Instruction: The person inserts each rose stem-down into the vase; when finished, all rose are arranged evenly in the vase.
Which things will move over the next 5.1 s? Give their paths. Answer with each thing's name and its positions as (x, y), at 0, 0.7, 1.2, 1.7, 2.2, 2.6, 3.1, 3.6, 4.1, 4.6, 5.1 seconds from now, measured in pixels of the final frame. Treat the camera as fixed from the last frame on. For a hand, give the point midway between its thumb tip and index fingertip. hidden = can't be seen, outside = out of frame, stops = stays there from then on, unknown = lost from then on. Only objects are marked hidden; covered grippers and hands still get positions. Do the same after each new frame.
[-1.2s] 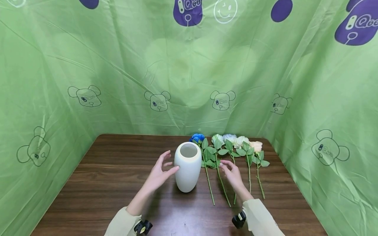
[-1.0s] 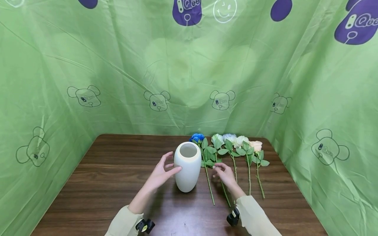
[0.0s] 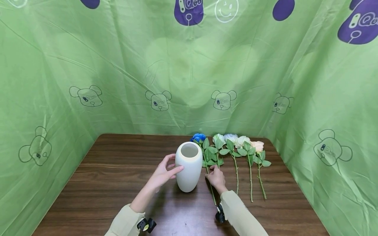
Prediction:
dark blue rose: (204, 154) (207, 153) (215, 146) (228, 132) (236, 108) (240, 96) (208, 97) (185, 118) (187, 137) stops
right hand: (207, 173) (211, 173) (217, 167) (225, 156) (227, 136) (224, 120) (200, 128) (193, 147) (198, 148) (217, 152) (221, 166)

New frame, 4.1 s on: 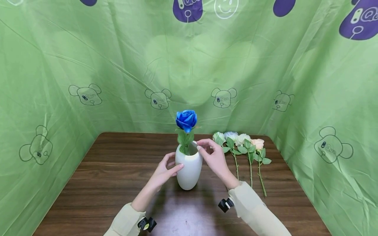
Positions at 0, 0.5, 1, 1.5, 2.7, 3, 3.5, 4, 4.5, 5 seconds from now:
pale green rose: (219, 142) (219, 142) (219, 142) (218, 153) (217, 148) (222, 135) (237, 113) (246, 97) (211, 106) (199, 116)
right hand: (197, 146) (217, 151) (221, 164) (219, 169) (220, 163) (222, 156) (230, 140) (230, 119) (204, 132) (199, 143)

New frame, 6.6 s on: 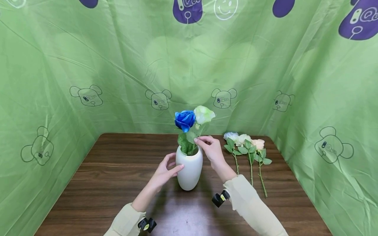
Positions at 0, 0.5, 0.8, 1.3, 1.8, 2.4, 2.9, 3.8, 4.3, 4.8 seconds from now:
pale blue rose: (234, 154) (234, 154) (234, 154) (234, 154) (234, 154) (234, 154) (233, 155) (228, 155) (229, 144) (236, 125)
right hand: (194, 139) (200, 140) (212, 144) (228, 153) (239, 164) (238, 172) (238, 174) (232, 170) (232, 163) (232, 148)

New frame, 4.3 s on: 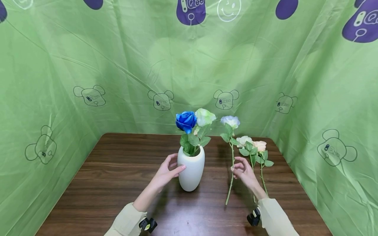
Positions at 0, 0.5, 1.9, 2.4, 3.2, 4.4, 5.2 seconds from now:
pale blue rose: (232, 145) (239, 126) (196, 107) (186, 120) (172, 133) (177, 138) (177, 138)
right hand: (233, 164) (234, 150) (200, 139) (193, 156) (183, 141) (198, 142) (241, 150)

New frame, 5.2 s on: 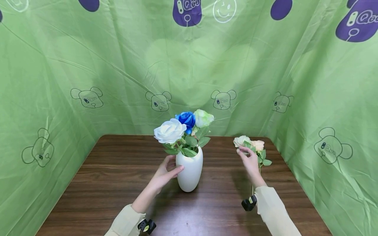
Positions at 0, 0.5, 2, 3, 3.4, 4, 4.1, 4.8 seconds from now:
cream rose: (244, 144) (244, 144) (240, 149) (245, 121) (252, 111) (228, 105) (221, 108) (191, 125)
right hand: (239, 149) (252, 164) (238, 164) (234, 142) (234, 129) (212, 132) (207, 136) (202, 141)

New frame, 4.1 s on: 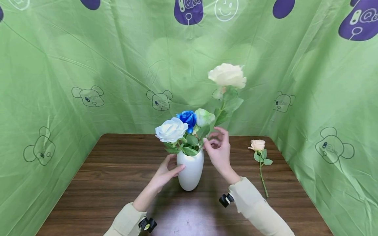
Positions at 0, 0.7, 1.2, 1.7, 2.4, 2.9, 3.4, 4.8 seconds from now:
cream rose: (223, 107) (193, 124) (193, 128) (192, 132) stops
right hand: (209, 135) (203, 140) (191, 137) (191, 147) (219, 143) (239, 153) (258, 164) (258, 178)

